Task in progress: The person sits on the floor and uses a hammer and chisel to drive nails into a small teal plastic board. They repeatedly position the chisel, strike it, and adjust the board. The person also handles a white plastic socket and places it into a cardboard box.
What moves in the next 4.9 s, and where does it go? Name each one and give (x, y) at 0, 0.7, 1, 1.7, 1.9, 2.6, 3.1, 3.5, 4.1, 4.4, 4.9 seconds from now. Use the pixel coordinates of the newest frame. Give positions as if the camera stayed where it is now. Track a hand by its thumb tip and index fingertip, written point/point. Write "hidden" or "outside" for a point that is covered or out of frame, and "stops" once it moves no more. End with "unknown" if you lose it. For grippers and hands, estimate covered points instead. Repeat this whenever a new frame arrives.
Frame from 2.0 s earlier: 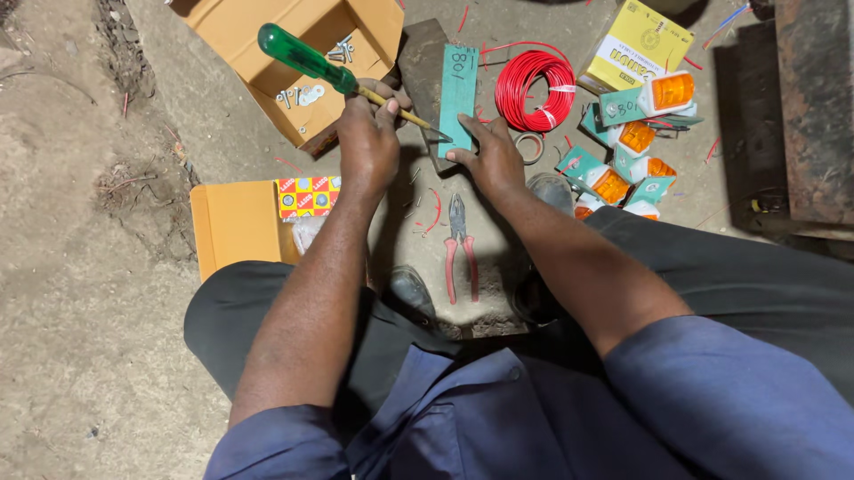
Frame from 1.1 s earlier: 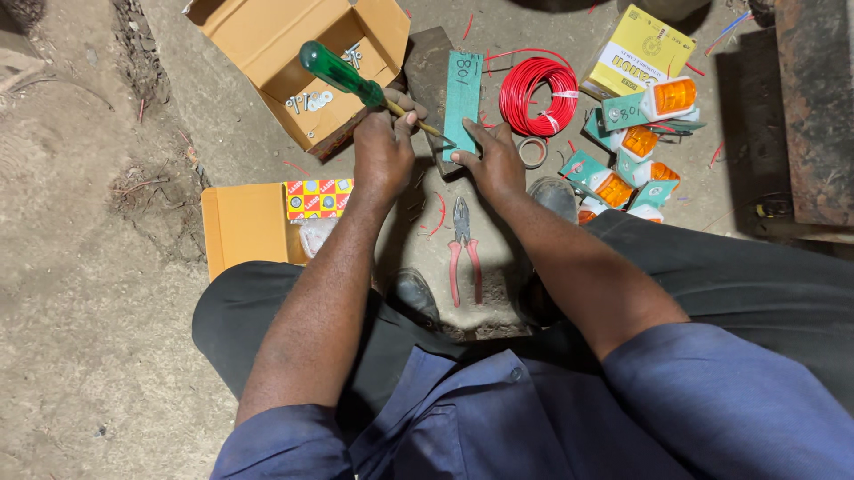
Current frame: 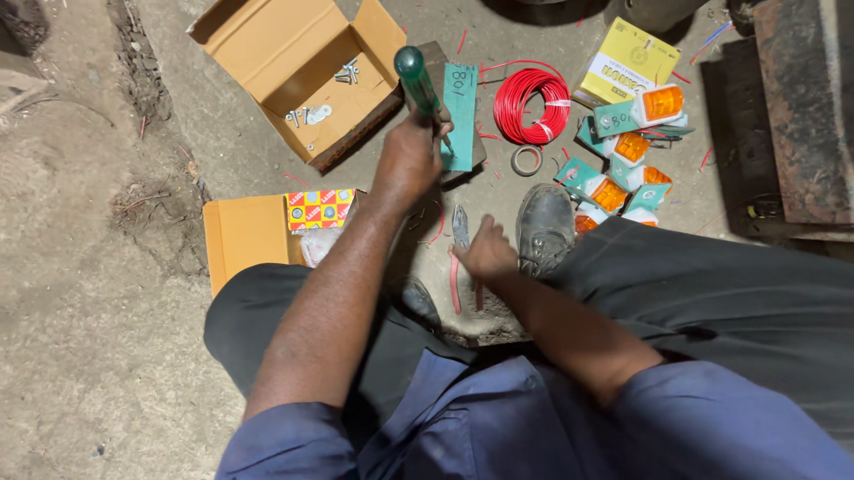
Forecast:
green-handled screwdriver: (426, 104) (404, 108) (397, 129) (363, 136) (361, 140) (364, 136) (365, 137) (378, 137) (464, 143) (466, 149) (460, 145)
pink-handled pliers: (463, 253) (453, 264) (460, 267) (479, 243) (477, 243) (480, 238) (480, 236) (480, 235) (657, 91) (620, 115) outside
left hand: (442, 130)/(440, 115) (428, 136)/(421, 123) (421, 152)/(417, 146) (400, 154)/(393, 154) (399, 155)/(388, 154) (400, 155)/(392, 155) (402, 156)/(395, 156) (411, 160)/(405, 155) (443, 184)/(447, 145) (437, 187)/(448, 155) (431, 182)/(447, 149)
right hand: (452, 244)/(488, 214) (448, 287)/(470, 247) (463, 290)/(476, 254) (481, 267)/(494, 231) (481, 267)/(492, 232) (483, 268)/(496, 230) (484, 266)/(496, 231) (485, 265)/(497, 234) (640, 195)/(695, 98) (616, 165)/(635, 114) (687, 126)/(751, 63)

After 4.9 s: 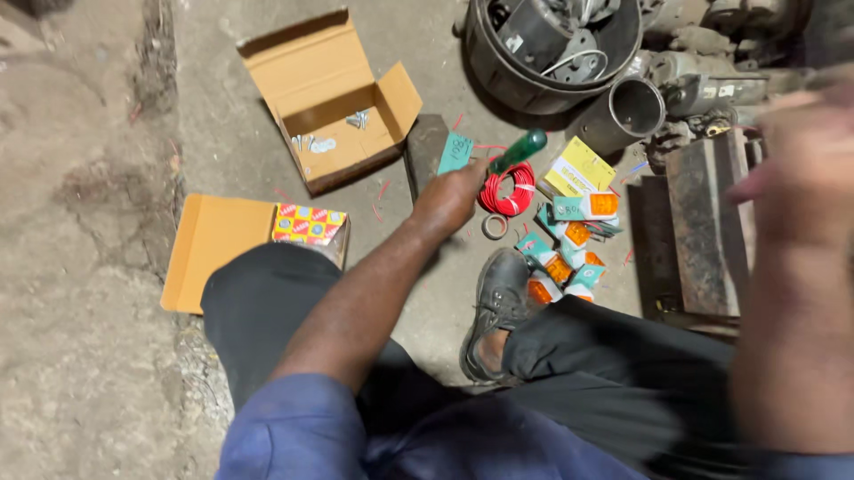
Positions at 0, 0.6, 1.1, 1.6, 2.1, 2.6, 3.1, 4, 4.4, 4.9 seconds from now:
green-handled screwdriver: (498, 165) (498, 173) (497, 170) (485, 160) (486, 158) (481, 217) (502, 197) (422, 124) (430, 127) (492, 149)
pink-handled pliers: (781, 147) (591, 177) (601, 190) (480, 262) (459, 275) (459, 275) (459, 275) (459, 275) (459, 275) (452, 276)
teal plastic board marked 801: (454, 157) (454, 157) (454, 157) (454, 157) (454, 157) (468, 150) (474, 156) (474, 158) (474, 159) (458, 159)
left hand: (468, 190)/(487, 167) (465, 192)/(483, 169) (464, 189)/(480, 171) (471, 178)/(482, 150) (472, 169)/(480, 153) (481, 196)/(489, 190) (485, 188)/(491, 174) (451, 138)/(436, 134) (459, 144)/(445, 140) (486, 165)/(487, 142)
right hand: (680, 139)/(711, 114) (604, 187)/(626, 167) (589, 223)/(611, 185) (486, 260)/(499, 264) (465, 195)/(470, 181) (464, 186)/(469, 149) (472, 196)/(473, 158) (465, 198)/(474, 160) (465, 197)/(473, 160) (442, 282)/(483, 255)

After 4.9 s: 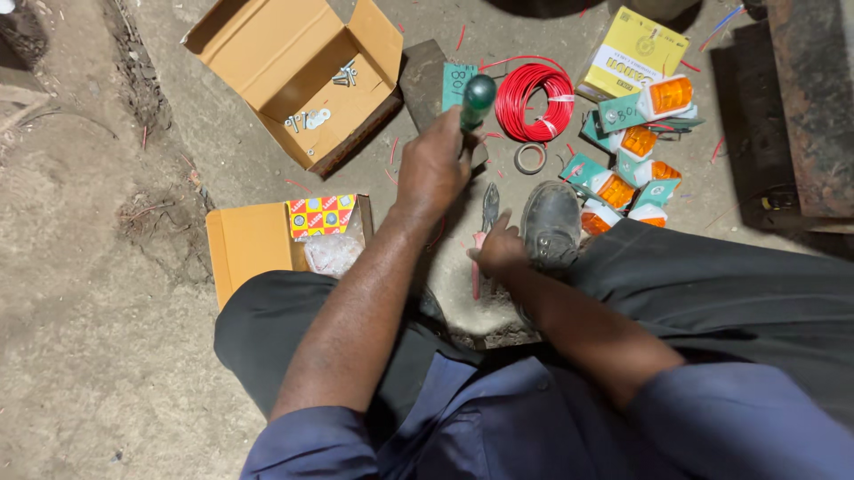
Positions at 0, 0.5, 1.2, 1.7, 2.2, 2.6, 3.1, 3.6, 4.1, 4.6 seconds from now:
green-handled screwdriver: (472, 116) (421, 120) (433, 144) (455, 153) (472, 143) (466, 139) (479, 147) (476, 150) (456, 129) (457, 110)
pink-handled pliers: (484, 239) (503, 245) (539, 188) (611, 157) (725, 123) outside (571, 154) (683, 89) (556, 188) outside
left hand: (471, 138)/(463, 110) (450, 145)/(429, 133) (455, 172)/(432, 152) (456, 185)/(446, 153) (456, 178)/(457, 145) (455, 178)/(452, 139) (455, 181)/(459, 142) (454, 183)/(459, 146) (451, 166)/(446, 135) (442, 149)/(443, 112)
right hand: (469, 258)/(512, 215) (491, 246)/(498, 250) (523, 229)/(531, 193) (615, 234)/(610, 145) (610, 201)/(579, 87) (610, 176)/(607, 126) (652, 121)/(652, 128) (610, 200)/(572, 136) (533, 218)/(560, 140) (621, 54)/(620, 49)

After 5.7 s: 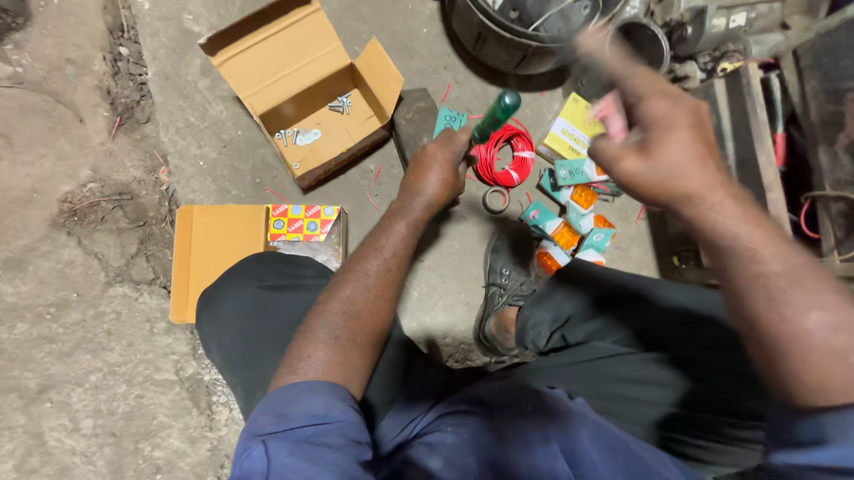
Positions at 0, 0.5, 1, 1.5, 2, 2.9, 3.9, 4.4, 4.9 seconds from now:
green-handled screwdriver: (482, 133) (451, 121) (417, 86) (418, 112) (367, 116) (383, 125) (408, 127) (457, 137) (431, 150)
pink-handled pliers: (608, 112) (461, 270) (466, 264) (466, 264) (466, 264) (466, 264) (466, 264) (463, 261) (460, 269)
teal plastic board marked 801: (448, 124) (448, 124) (443, 108) (451, 126) (461, 133) (459, 134) (449, 143) (440, 151) (440, 151)
left hand: (462, 158)/(474, 129) (453, 146)/(448, 125) (436, 104)/(420, 106) (443, 128)/(430, 136) (408, 123)/(399, 128) (421, 134)/(414, 137) (439, 145)/(429, 146) (454, 164)/(447, 143) (445, 168)/(436, 166)
right hand: (598, 150)/(592, 66) (450, 263)/(468, 233) (443, 173)/(444, 151) (446, 177)/(441, 162) (447, 182)/(449, 158) (449, 180)/(452, 154) (450, 185)/(450, 159) (448, 266)/(488, 229) (448, 271)/(490, 232)

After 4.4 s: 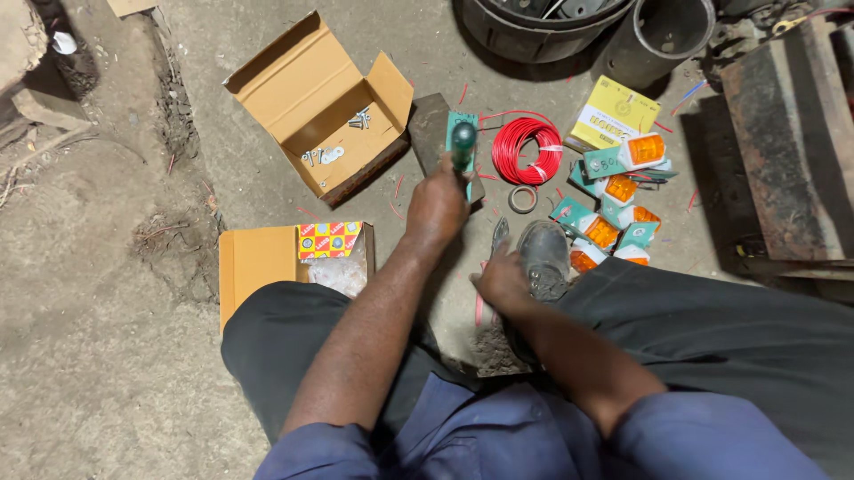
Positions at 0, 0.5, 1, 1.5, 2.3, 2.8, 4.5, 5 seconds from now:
green-handled screwdriver: (462, 153) (437, 169) (480, 160) (522, 177) (521, 164) (510, 169) (443, 149) (423, 148)
pink-handled pliers: (492, 269) (487, 281) (549, 220) (651, 180) outside outside (519, 316) (519, 316)
left hand: (461, 182)/(453, 161) (453, 187)/(445, 185) (462, 194)/(462, 179) (489, 198)/(487, 189) (487, 195)/(489, 179) (476, 198)/(481, 181) (448, 189)/(448, 173) (467, 168)/(451, 177)
right hand: (472, 280)/(512, 239) (470, 287)/(512, 243) (527, 237)/(532, 226) (654, 212)/(623, 120) (745, 173)/(847, 25) (793, 153)/outside (550, 198)/(540, 196) (510, 227)/(522, 192)

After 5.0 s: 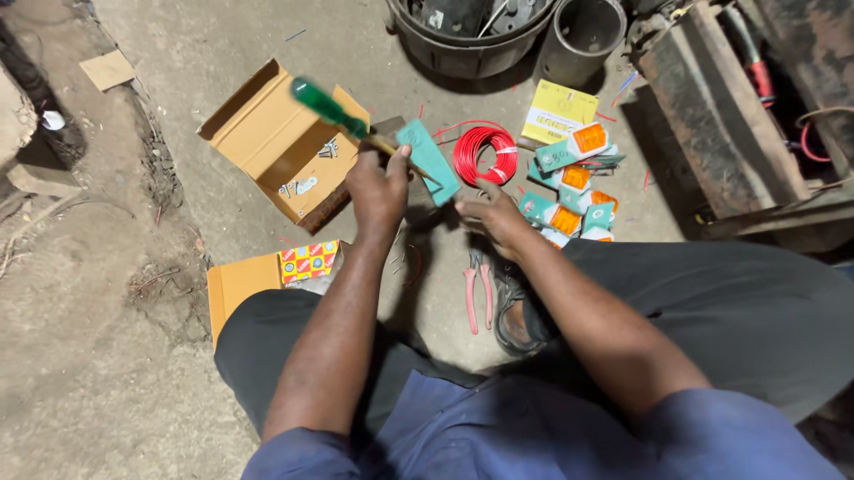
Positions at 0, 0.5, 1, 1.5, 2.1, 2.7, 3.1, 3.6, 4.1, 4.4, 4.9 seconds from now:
green-handled screwdriver: (366, 133) (422, 167) (458, 200) (536, 203) (544, 160) (490, 170) (458, 170) (517, 182) (556, 198) (480, 156) (440, 155)
teal plastic board marked 801: (428, 163) (528, 120) (561, 111) (571, 80) (553, 110) (524, 136) (536, 129) (551, 134) (564, 129) (562, 114) (552, 124)
left hand: (406, 146)/(395, 156) (441, 186)/(436, 147) (424, 271)/(413, 238) (506, 292)/(501, 244) (531, 237)/(517, 197) (483, 227)/(487, 241) (460, 219)/(443, 224) (492, 229)/(490, 246) (515, 229)/(512, 264) (461, 207)/(453, 217) (442, 207)/(431, 204)
right hand: (462, 201)/(471, 172) (547, 110)/(541, 97) (578, 90)/(574, 45) (686, 7)/(608, 14) outside/(586, 18) (574, 78)/(519, 59) (573, 74)/(618, 12) (608, 51)/(618, 20) (648, 31)/outside (630, 34)/outside (652, 40)/(591, 17)

